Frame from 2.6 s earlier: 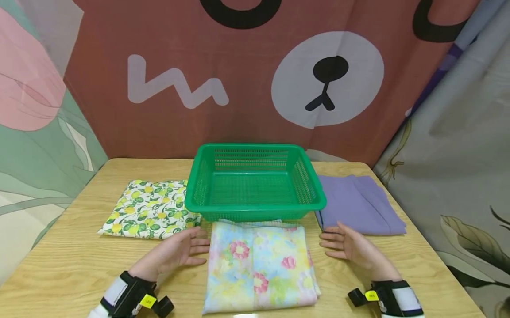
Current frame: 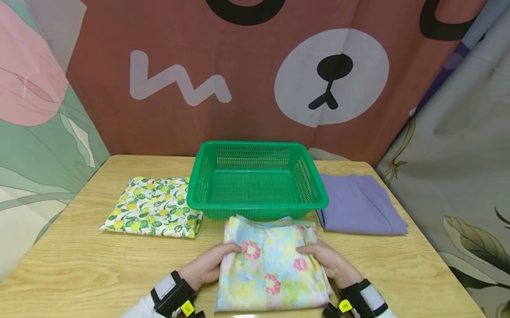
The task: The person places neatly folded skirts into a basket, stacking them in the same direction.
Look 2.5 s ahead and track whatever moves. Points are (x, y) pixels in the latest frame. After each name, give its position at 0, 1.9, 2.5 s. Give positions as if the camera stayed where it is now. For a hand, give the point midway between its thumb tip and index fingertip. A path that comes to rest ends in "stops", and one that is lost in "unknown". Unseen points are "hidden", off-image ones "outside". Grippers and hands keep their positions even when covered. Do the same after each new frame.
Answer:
left hand: (250, 248) (229, 216) unknown
right hand: (293, 246) (299, 233) unknown

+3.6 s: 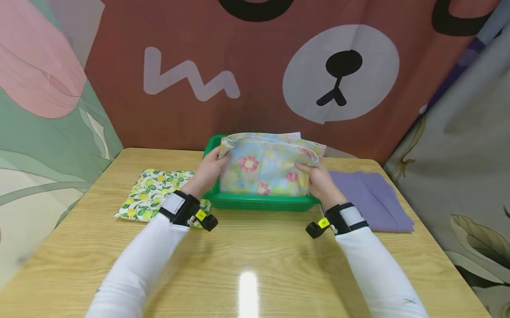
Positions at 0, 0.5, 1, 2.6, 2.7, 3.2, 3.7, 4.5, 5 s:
folded pastel floral skirt: (268, 166) (268, 173) (264, 176) (260, 179) (261, 179) (261, 179) (264, 180) stops
left hand: (234, 149) (237, 161) (240, 171) (245, 175) stops
right hand: (299, 156) (293, 170) (285, 180) (286, 187) (286, 187) (295, 179) (295, 175) (304, 191) (314, 207)

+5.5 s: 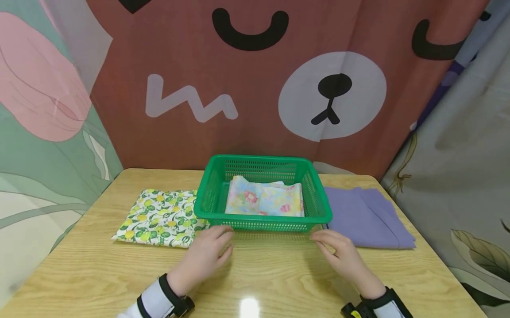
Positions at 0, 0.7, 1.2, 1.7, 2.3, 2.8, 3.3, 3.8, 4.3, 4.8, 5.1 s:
folded lemon-print skirt: (161, 218) (161, 218) (161, 218) (161, 218) (161, 218) (166, 216) (165, 218) (162, 230) (157, 245) (159, 257) (165, 263)
left hand: (236, 242) (235, 275) (235, 269) (206, 226) (181, 208) (180, 214) (180, 218) (173, 232) (168, 245) (170, 255) (175, 261)
right hand: (315, 242) (311, 268) (311, 267) stops

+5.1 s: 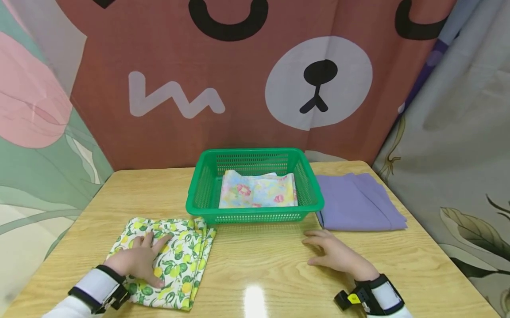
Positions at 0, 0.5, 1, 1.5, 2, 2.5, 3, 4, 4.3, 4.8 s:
folded lemon-print skirt: (159, 262) (185, 270) (202, 271) (226, 271) (243, 268) (259, 266) (261, 266) (261, 266) (261, 266) (267, 266)
left hand: (171, 259) (195, 271) (215, 272) (240, 272) (259, 269) (276, 266) (267, 249) (225, 249) (234, 248) (243, 247)

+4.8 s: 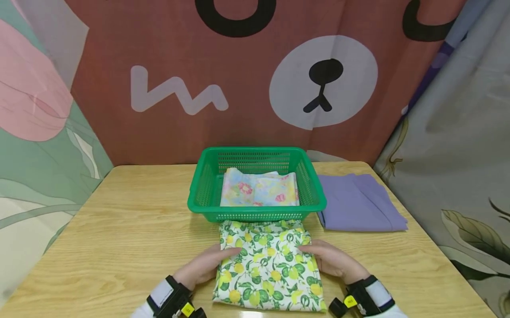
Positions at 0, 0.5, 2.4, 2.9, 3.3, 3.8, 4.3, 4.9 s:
folded lemon-print skirt: (269, 265) (272, 265) (273, 260) (269, 216) (267, 191) (268, 176) (263, 177) (258, 180)
left hand: (245, 246) (252, 247) (245, 238) (235, 220) (223, 199) (228, 176) (234, 179) (236, 181)
right hand: (295, 249) (294, 244) (303, 231) (306, 207) (304, 178) (302, 159) (291, 174) (291, 181)

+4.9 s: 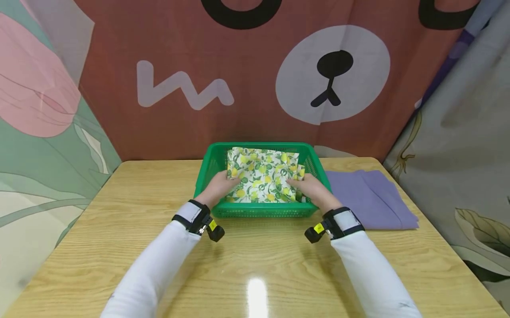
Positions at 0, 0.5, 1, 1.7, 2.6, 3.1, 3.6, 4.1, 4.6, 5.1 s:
left hand: (242, 178) (237, 187) (233, 179) (236, 169) (233, 200) (239, 220) (235, 239) (228, 246) unknown
right hand: (297, 177) (287, 188) (293, 184) (293, 175) (285, 203) (291, 223) (302, 236) (312, 244) (315, 250) (331, 226)

